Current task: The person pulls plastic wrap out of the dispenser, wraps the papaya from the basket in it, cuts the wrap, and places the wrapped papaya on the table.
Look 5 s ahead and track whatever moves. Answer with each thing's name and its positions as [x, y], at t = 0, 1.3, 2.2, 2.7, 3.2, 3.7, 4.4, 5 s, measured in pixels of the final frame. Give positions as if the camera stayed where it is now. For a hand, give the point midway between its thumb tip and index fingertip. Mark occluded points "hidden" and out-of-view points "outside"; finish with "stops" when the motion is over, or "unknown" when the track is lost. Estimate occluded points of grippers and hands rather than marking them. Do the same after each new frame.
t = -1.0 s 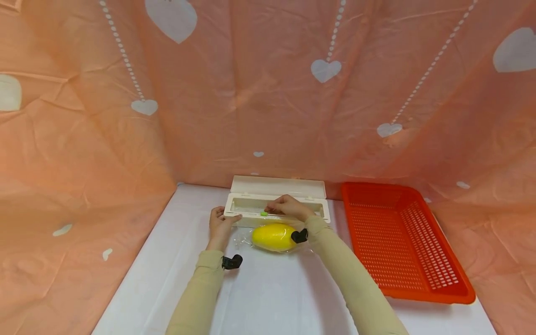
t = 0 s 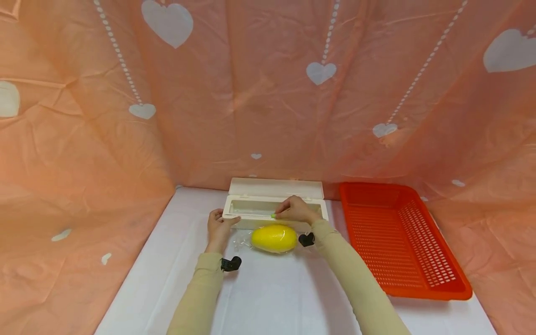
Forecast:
yellow papaya in plastic wrap: [274, 238] [274, 238] [274, 238] [274, 238] [274, 238] [274, 238] [276, 241] [282, 251]
green sliding cutter tab: [273, 216] [317, 218] [319, 218] [324, 218] stops
left hand: [227, 213] [228, 214] [228, 214] [229, 214] [229, 214] [228, 220] [233, 224] [238, 249]
right hand: [272, 217] [316, 218] [318, 215] [320, 216] [328, 222] [312, 230] stops

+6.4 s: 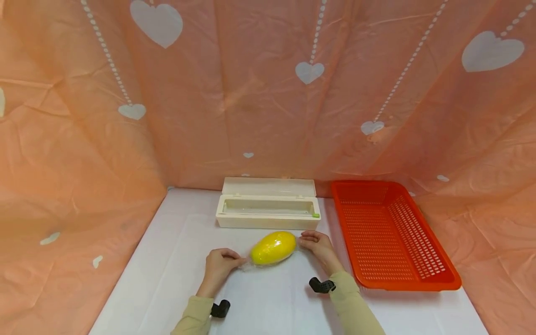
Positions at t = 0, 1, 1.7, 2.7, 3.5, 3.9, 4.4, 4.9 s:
left hand: [240, 259] [248, 247] [249, 240] [257, 244] [264, 246] stops
right hand: [296, 238] [301, 251] [311, 253] [282, 256] [286, 256] [278, 281] [272, 295] [274, 292]

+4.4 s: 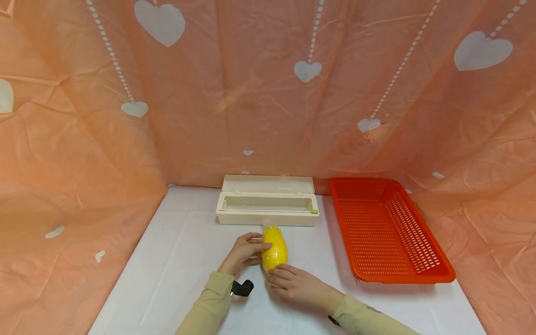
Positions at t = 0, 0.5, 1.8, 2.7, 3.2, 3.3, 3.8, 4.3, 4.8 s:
right hand: [272, 289] [273, 287] [275, 259] [279, 254] [279, 251] [280, 251] [279, 250] [280, 250] [286, 248]

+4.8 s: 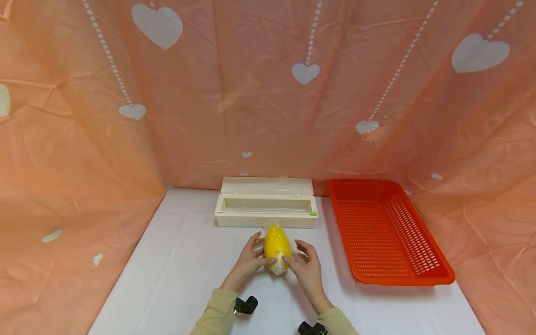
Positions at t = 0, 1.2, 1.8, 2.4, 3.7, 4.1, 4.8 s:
left hand: [265, 246] [266, 231] [266, 244] [265, 244] [267, 241] stops
right hand: [285, 250] [287, 245] [286, 251] [284, 247] [270, 280] [271, 286] [271, 278]

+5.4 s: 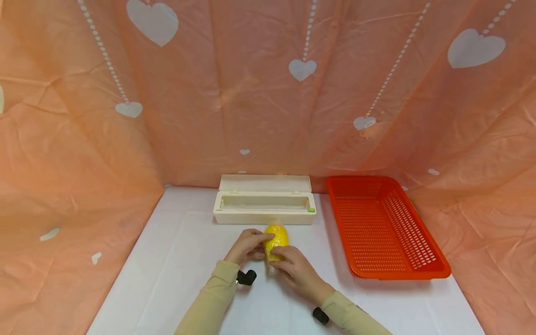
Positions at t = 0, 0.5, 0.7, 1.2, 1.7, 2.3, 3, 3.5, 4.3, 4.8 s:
right hand: [269, 266] [273, 249] [275, 248] [277, 246] [280, 241] [277, 244] [282, 239] [285, 241] [286, 243] [290, 243]

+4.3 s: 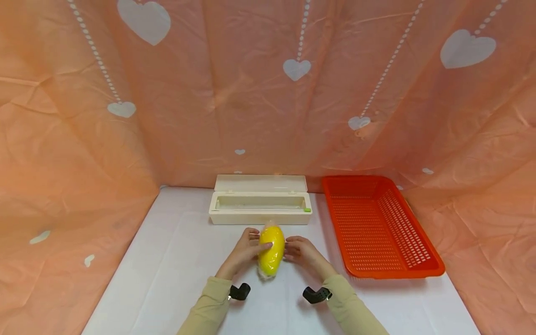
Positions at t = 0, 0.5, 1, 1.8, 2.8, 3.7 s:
left hand: [262, 239] [266, 242] [267, 240] [266, 241] [258, 239] [243, 241]
right hand: [282, 243] [286, 243] [286, 241] [286, 242] [283, 244] [300, 256]

